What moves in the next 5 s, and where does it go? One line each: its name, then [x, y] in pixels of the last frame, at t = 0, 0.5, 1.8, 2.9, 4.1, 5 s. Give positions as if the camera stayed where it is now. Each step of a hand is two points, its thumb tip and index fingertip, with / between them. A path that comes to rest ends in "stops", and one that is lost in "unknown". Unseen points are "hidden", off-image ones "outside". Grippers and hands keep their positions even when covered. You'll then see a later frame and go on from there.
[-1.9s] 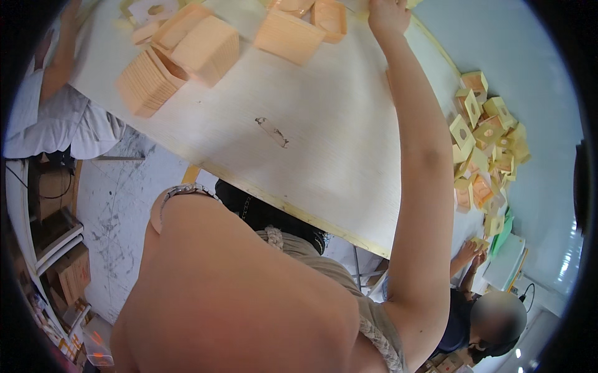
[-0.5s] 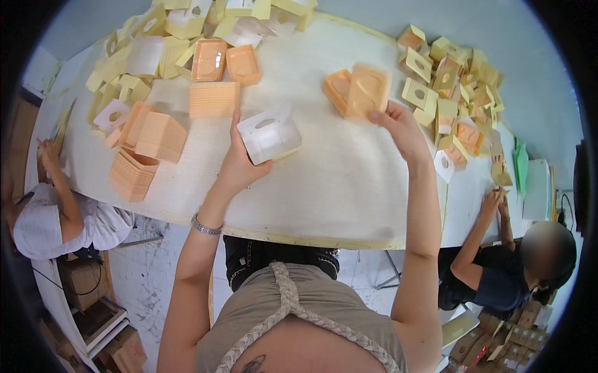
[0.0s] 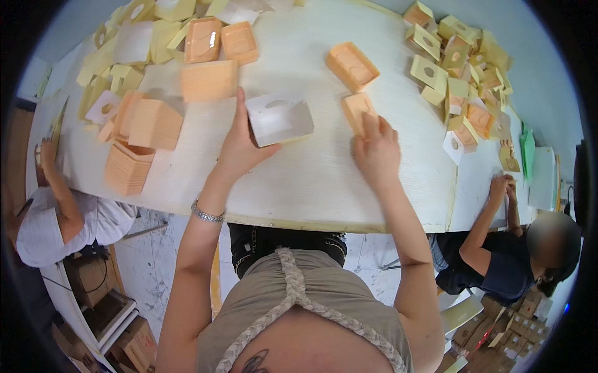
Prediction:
orange plastic insert tray: [360, 113] [281, 124] [284, 127] [287, 129] hidden hidden
yellow paper box with white interior: [134, 43] [134, 43] [134, 43] [134, 43] [161, 31] [294, 122]
orange plastic insert tray: [353, 64] [353, 64] [353, 64] [353, 64] [354, 57] [313, 121]
left hand: [277, 145]/[234, 88] [281, 149]/[253, 87] [283, 148]/[263, 95] [282, 150]/[265, 94] [132, 41]/[129, 36] [286, 155]/[266, 96]
right hand: [355, 141]/[363, 117] [314, 137]/[294, 127] [316, 145]/[306, 130] [307, 146]/[308, 143] [354, 72]/[360, 76] [336, 143]/[313, 127]

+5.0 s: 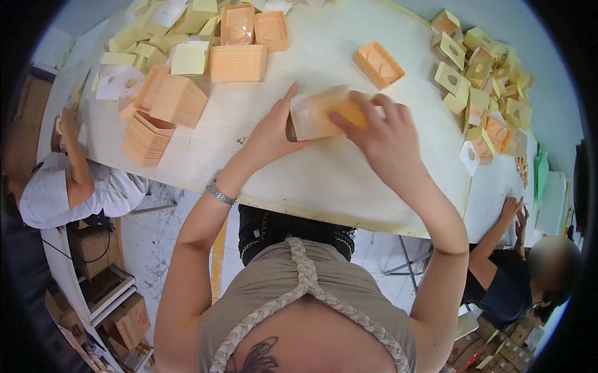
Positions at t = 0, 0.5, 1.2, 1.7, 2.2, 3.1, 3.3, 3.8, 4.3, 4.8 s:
yellow paper box with white interior: [318, 114] [314, 110] [317, 116] [323, 119] [320, 120] [323, 116] [325, 117] [326, 109] [326, 113] [328, 120]
orange plastic insert tray: [338, 112] [311, 113] [311, 119] [315, 122] [315, 123] [321, 118] [322, 120] [323, 112] [324, 122] [330, 123]
left hand: [307, 145]/[293, 84] [307, 147]/[290, 84] [308, 146]/[294, 85] [308, 147]/[297, 86] [306, 146]/[296, 88] [307, 145]/[301, 95] stops
right hand: [358, 137]/[337, 118] [337, 126]/[324, 111] [340, 128]/[332, 113] [320, 145]/[310, 135] [334, 139]/[321, 125] [344, 142]/[339, 135] [347, 141]/[338, 131] [360, 128]/[351, 120] [310, 141]/[305, 120] [352, 149]/[344, 138]

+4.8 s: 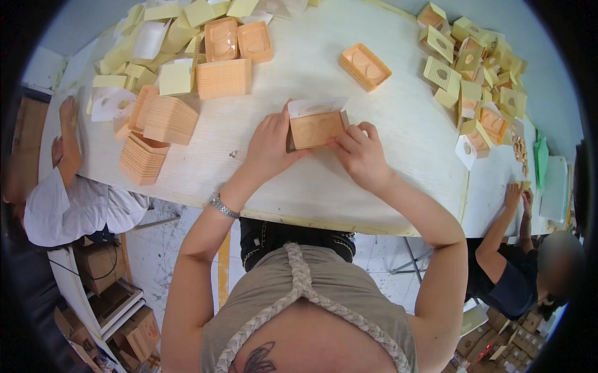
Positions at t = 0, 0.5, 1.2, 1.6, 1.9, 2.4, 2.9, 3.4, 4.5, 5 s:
yellow paper box with white interior: [177, 77] [177, 77] [188, 52] [283, 105] [282, 118] [272, 119] [264, 125] [265, 126] [289, 122] [294, 126]
orange plastic insert tray: [365, 66] [365, 66] [365, 66] [359, 58] [387, 61] [381, 138] [342, 115] [379, 116] [290, 133] [296, 131]
orange plastic insert tray: hidden hidden hidden hidden [370, 60] [361, 73] stops
left hand: [305, 152]/[290, 101] [303, 151]/[289, 104] [208, 96]/[197, 87] [311, 154]/[293, 120] [288, 144]/[253, 88] [285, 146]/[242, 98] [278, 151]/[235, 106] [276, 150]/[232, 106] [292, 157]/[261, 98] [291, 158]/[266, 100]
right hand: [343, 152]/[333, 142] [343, 149]/[339, 145] [373, 90]/[377, 83] [367, 70]/[376, 76] [374, 80]/[384, 85] [387, 152]/[385, 154] [355, 135]/[363, 126] [371, 126]/[378, 123] [315, 141]/[303, 130] [326, 149]/[315, 138]

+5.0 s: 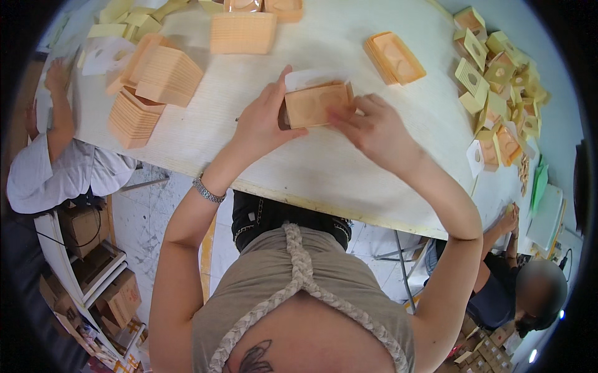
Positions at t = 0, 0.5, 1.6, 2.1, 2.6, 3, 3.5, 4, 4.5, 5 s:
yellow paper box with white interior: [317, 99] [318, 102] [321, 107] [519, 57] outside stops
yellow paper box with white interior: hidden hidden hidden outside [292, 60] [297, 99] [309, 98] [318, 100] [314, 88] [314, 91]
orange plastic insert tray: [397, 57] [397, 57] [397, 57] [397, 57] [398, 48] [363, 121] [349, 124] [317, 112] [314, 93] [312, 94]
left hand: [305, 133]/[289, 65] [301, 135]/[290, 73] [304, 134]/[289, 71] outside [271, 88]/[257, 81] [288, 133]/[279, 105] [296, 132]/[268, 88] [303, 135]/[282, 84] [302, 121]/[286, 76] [300, 117]/[290, 70]
right hand: [347, 130]/[338, 117] [351, 122]/[342, 98] [331, 136]/[323, 121] [437, 110]/[456, 92] [397, 70]/[400, 71] [366, 168]/[366, 157] [357, 156]/[345, 127] [340, 133]/[328, 114] [349, 111]/[331, 92] [351, 107]/[341, 89]

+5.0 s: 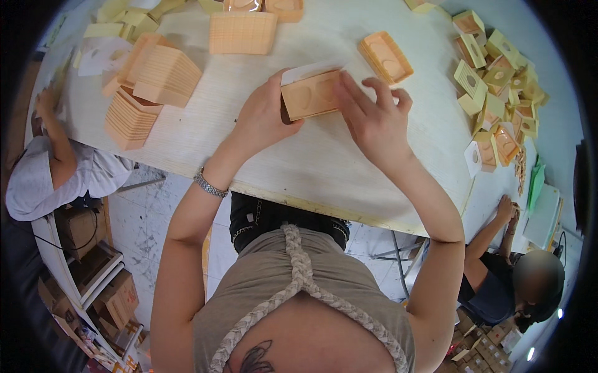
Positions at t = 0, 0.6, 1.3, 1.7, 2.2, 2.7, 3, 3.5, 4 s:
yellow paper box with white interior: [313, 91] [318, 95] [320, 99] [323, 100] [542, 127] hidden hidden hidden hidden
orange plastic insert tray: [312, 95] [316, 102] [316, 104] [322, 105] [538, 121] hidden hidden hidden hidden
yellow paper box with white interior: hidden hidden hidden hidden outside [321, 31] [329, 103] [311, 97] [310, 94]
orange plastic insert tray: [387, 57] [387, 57] [387, 57] [387, 57] [387, 57] [381, 51] [421, 58] [387, 132] [308, 104]
left hand: [299, 118]/[289, 71] [299, 122]/[294, 73] [305, 127]/[301, 71] [295, 126]/[299, 70] outside [306, 86]/[326, 73] [327, 145]/[347, 129] [297, 126]/[286, 73] [299, 132]/[292, 70]
right hand: [350, 108]/[341, 90] [348, 99]/[343, 95] [310, 132]/[317, 108] [304, 137]/[300, 109] [464, 104]/[486, 92] [382, 73]/[384, 74] [415, 83]/[407, 82] [383, 154]/[381, 125] [330, 119]/[315, 103]

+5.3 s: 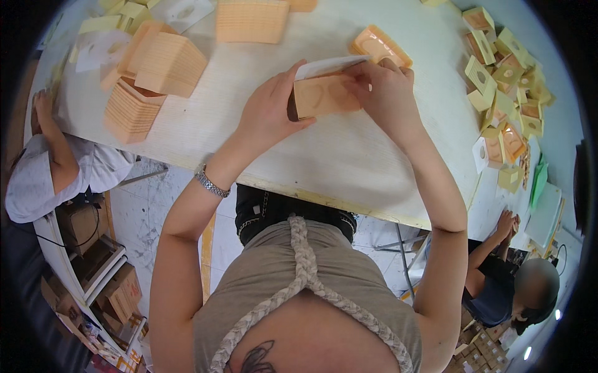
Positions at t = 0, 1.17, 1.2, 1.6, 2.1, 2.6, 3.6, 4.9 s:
yellow paper box with white interior: [327, 87] [325, 91] [327, 91] [522, 83] [457, 49] stops
yellow paper box with white interior: hidden hidden hidden outside [294, 29] [300, 87] [315, 93] [314, 90]
orange plastic insert tray: [381, 48] [381, 48] [381, 48] [381, 48] [372, 47] [383, 37] [354, 106] [316, 97]
left hand: [311, 120]/[304, 63] [305, 117]/[303, 57] [302, 115]/[308, 61] outside [273, 18]/[246, 3] [309, 120]/[263, 61] [302, 121]/[278, 54] [307, 124]/[291, 59]
right hand: [356, 87]/[353, 79] [320, 126]/[312, 117] [322, 129]/[313, 121] [429, 102]/[442, 81] [371, 75]/[378, 76] [396, 67]/[399, 64] [374, 136]/[356, 115] [341, 111]/[335, 87]

